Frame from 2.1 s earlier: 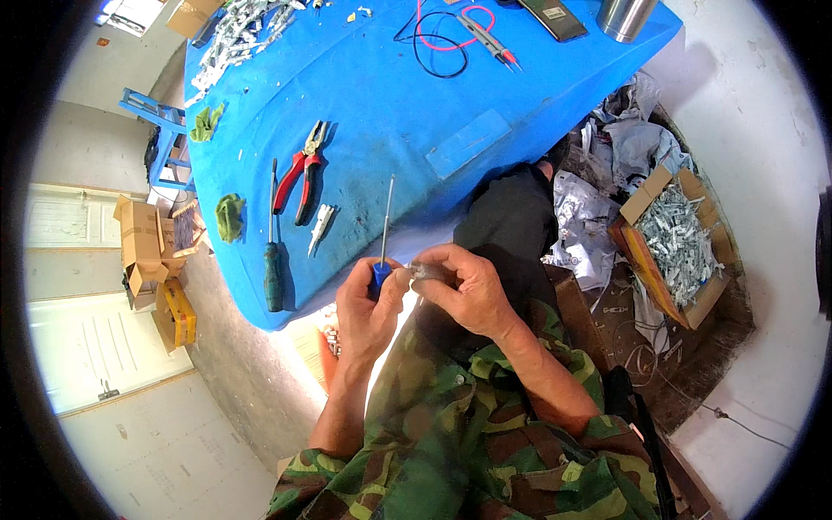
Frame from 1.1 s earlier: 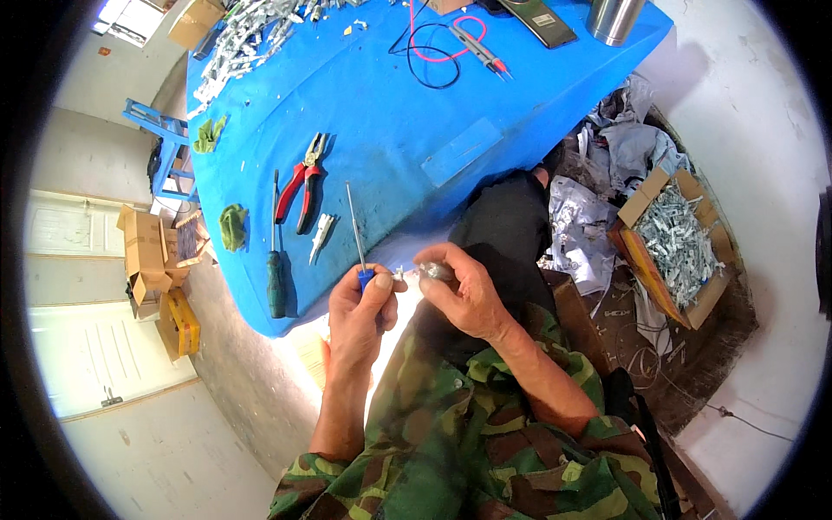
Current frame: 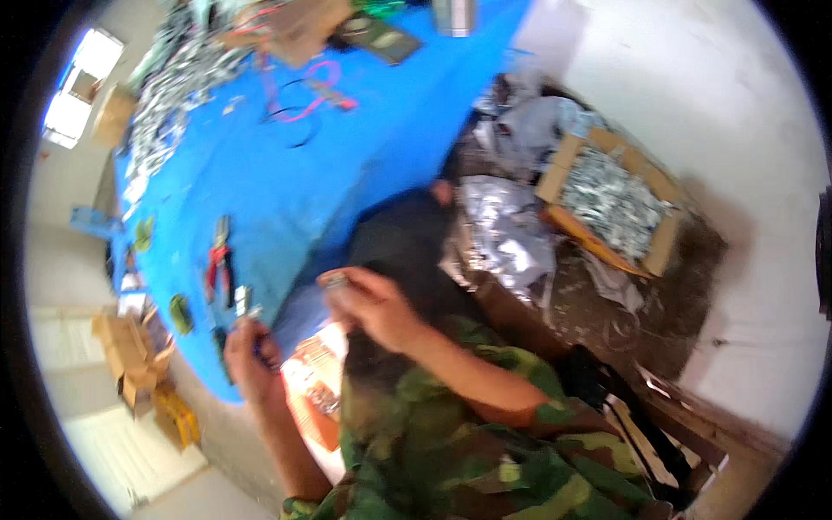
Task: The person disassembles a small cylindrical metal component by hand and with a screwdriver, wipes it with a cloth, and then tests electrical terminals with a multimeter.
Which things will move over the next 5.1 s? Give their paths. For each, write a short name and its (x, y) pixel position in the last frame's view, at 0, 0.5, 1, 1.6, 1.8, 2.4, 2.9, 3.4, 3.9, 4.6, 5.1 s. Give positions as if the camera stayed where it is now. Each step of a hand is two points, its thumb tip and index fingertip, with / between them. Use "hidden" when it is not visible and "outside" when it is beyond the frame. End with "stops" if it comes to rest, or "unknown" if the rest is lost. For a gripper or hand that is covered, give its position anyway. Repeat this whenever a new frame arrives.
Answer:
blue-handled screwdriver: (256, 343) (264, 301) (418, 196) (216, 304) (185, 335) (200, 337) stops
small metal cylinder: (337, 281) (328, 282) (340, 281) (354, 279) (351, 282) (348, 288) (339, 293) (345, 312) (362, 315) (360, 315) hidden
small white plastic insert: (255, 312) (267, 254) hidden hidden hidden hidden hidden hidden hidden hidden hidden
long white plastic piece: (242, 300) (242, 300) (242, 300) (242, 300) (242, 300) (242, 300) (240, 306) (286, 307) (326, 304) stops
left hand: (242, 320)/(249, 325) (249, 257)/(255, 259) (434, 205)/(421, 189) (225, 305)/(220, 293) (196, 336)/(191, 330) (208, 340)/(196, 335) (250, 316)/(237, 309) (292, 321)/(300, 315) (325, 328)/(318, 320) (319, 331)/(321, 325) (317, 327)/(327, 327)
right hand: (337, 291)/(323, 283) (326, 285)/(316, 282) (333, 283)/(329, 268) (345, 291)/(340, 278) (349, 293)/(345, 282) (342, 291)/(343, 283) (333, 298)/(332, 291) (340, 302)/(326, 291) (343, 290)/(335, 292) stops

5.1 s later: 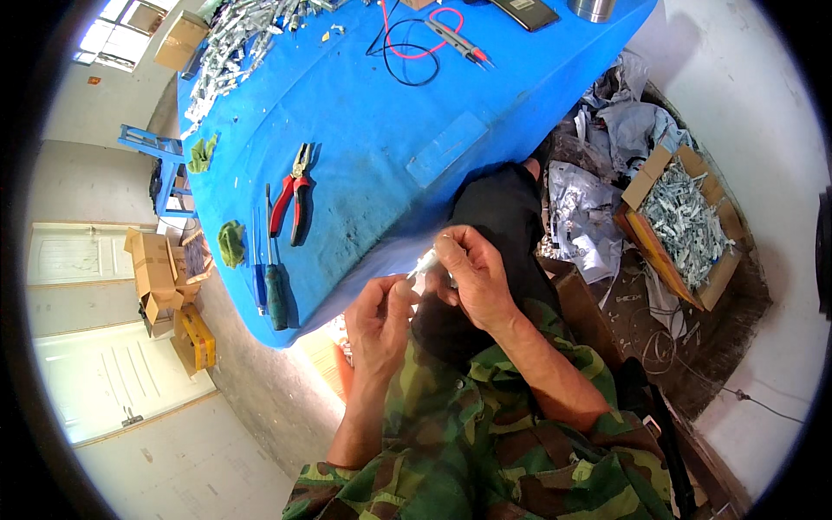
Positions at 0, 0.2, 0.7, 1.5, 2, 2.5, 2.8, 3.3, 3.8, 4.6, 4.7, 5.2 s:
small metal cylinder: hidden hidden hidden (449, 267) (447, 275) (440, 285) (442, 280) (438, 266) (438, 258) (438, 246) (445, 247) (445, 299)
long white plastic piece: (425, 264) (425, 264) (430, 260) (429, 262) (428, 272) (422, 281) (422, 275) (412, 264) (682, 190) hidden hidden hidden
left hand: (402, 283)/(408, 284) (400, 282)/(409, 285) (403, 281)/(411, 293) (402, 282)/(398, 296) (405, 282)/(413, 293) (407, 280)/(417, 279) (403, 277)/(412, 278) (385, 276)/(388, 282) (585, 224)/(555, 178) (413, 259)/(405, 243) (421, 268)/(415, 251) (449, 310)/(432, 292)
right hand: (444, 239)/(436, 247) (442, 241)/(431, 251) (432, 256)/(424, 252) (418, 269)/(421, 261) (412, 287)/(415, 265) (409, 289)/(408, 271) (411, 286)/(410, 265) (419, 278)/(413, 244) (414, 254)/(410, 216) (435, 242)/(429, 229) (448, 237)/(439, 226) (469, 288)/(455, 278)

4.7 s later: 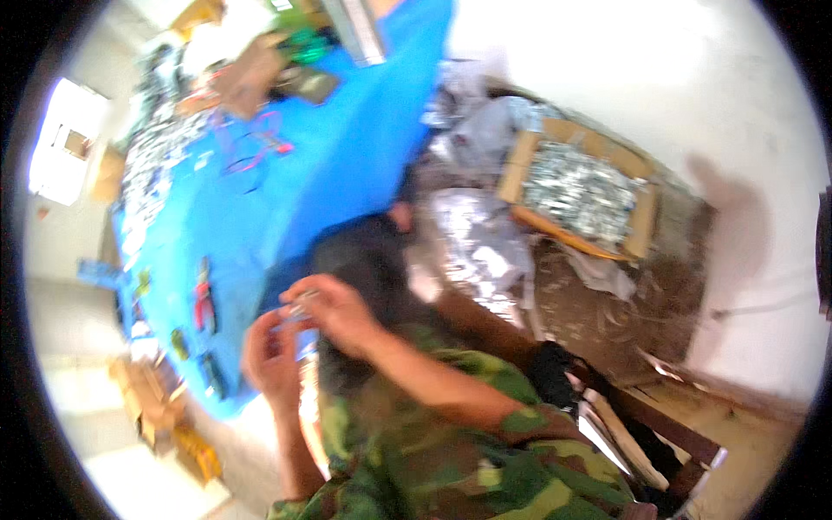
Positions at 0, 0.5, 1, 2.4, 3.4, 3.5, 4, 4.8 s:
small metal cylinder: (302, 305) (301, 343) (297, 357) (285, 380) (282, 379) (283, 380) (284, 362) (194, 304)
left hand: (287, 326)/(277, 315) (307, 351)/(293, 341) (301, 368)/(287, 354) (275, 389)/(273, 377) (266, 386)/(273, 372) (269, 387)/(275, 370) (282, 368)/(275, 361) (196, 302)/(195, 305)
right hand: (299, 298)/(294, 291) (311, 331)/(301, 326) (310, 348)/(297, 344) (298, 389)/(284, 372) (297, 391)/(282, 373) (301, 389)/(285, 371) (300, 366)/(289, 354) (231, 302)/(223, 295)

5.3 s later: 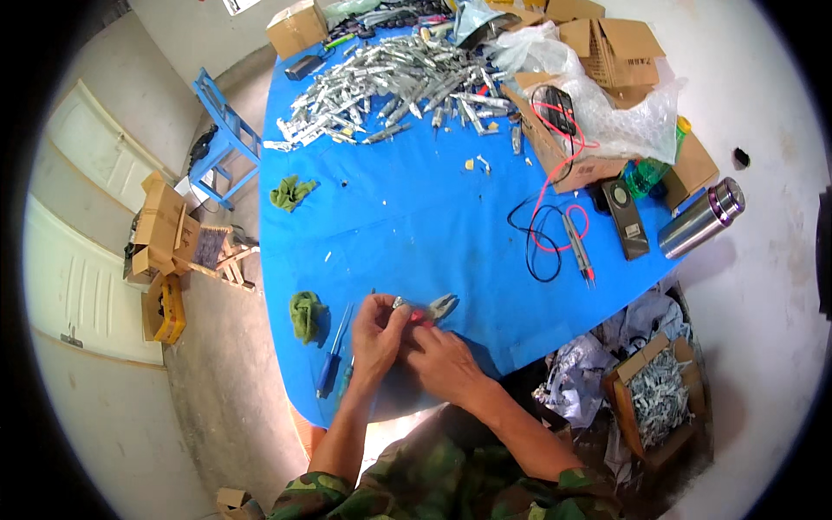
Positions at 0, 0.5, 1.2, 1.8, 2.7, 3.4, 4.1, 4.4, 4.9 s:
small metal cylinder: (399, 304) (449, 311) (458, 308) (458, 307) (464, 312) (467, 311) (467, 311) (474, 310) (496, 306)
red and black pliers: (422, 316) (444, 327) (445, 325) (446, 323) (444, 320) (453, 323) (441, 325) (446, 325) (469, 323)
left hand: (403, 306)/(397, 303) (450, 318)/(441, 310) (451, 315)/(443, 306) (449, 313)/(442, 305) (452, 317)/(445, 307) (459, 324)/(444, 296) (422, 353)/(409, 313) (425, 351)/(418, 313) (449, 348)/(441, 313)
right hand: (419, 363)/(411, 355) (428, 377)/(415, 358) (424, 373)/(412, 360) (419, 370)/(409, 356) (412, 370)/(408, 357) (423, 374)/(419, 360) (480, 323)/(486, 304) (477, 322)/(482, 304) (504, 316)/(504, 301)

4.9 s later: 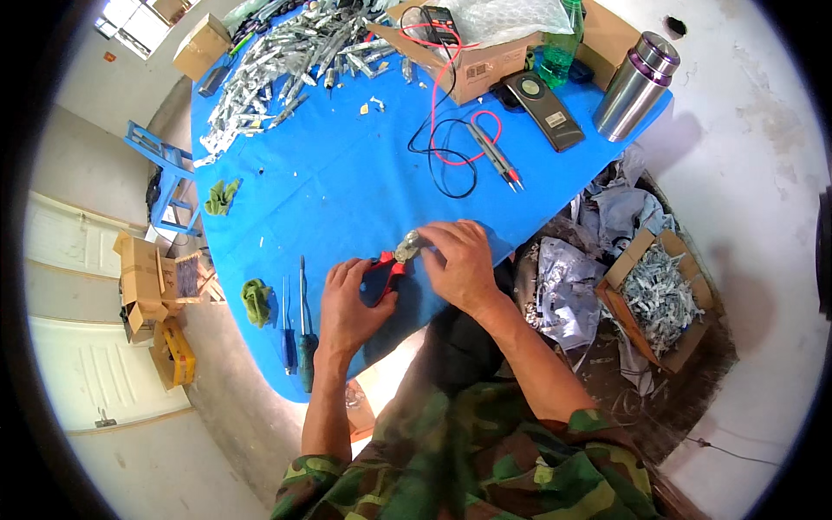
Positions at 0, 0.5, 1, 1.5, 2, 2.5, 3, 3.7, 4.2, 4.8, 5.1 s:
red multimeter probe: (497, 153) (496, 153) (487, 142) (490, 164) (466, 187) (489, 203) (479, 216) stops
black multimeter probe: (489, 155) (488, 153) (479, 142) (483, 157) (451, 175) (348, 190) (349, 207) (360, 204) stops
left hand: (388, 295)/(369, 263) (389, 298)/(361, 263) (363, 274)/(340, 255) (367, 244)/(355, 228) (451, 182)/(446, 175) (348, 174)/(355, 178) (345, 196)/(354, 195) (365, 199)/(369, 197) stops
right hand: (431, 248)/(424, 232) (501, 185)/(505, 170) (487, 153)/(502, 149) (484, 156)/(496, 160) (453, 159)/(449, 170) (501, 172)/(491, 187) (476, 212)/(471, 208) (472, 216)/(474, 217) stops

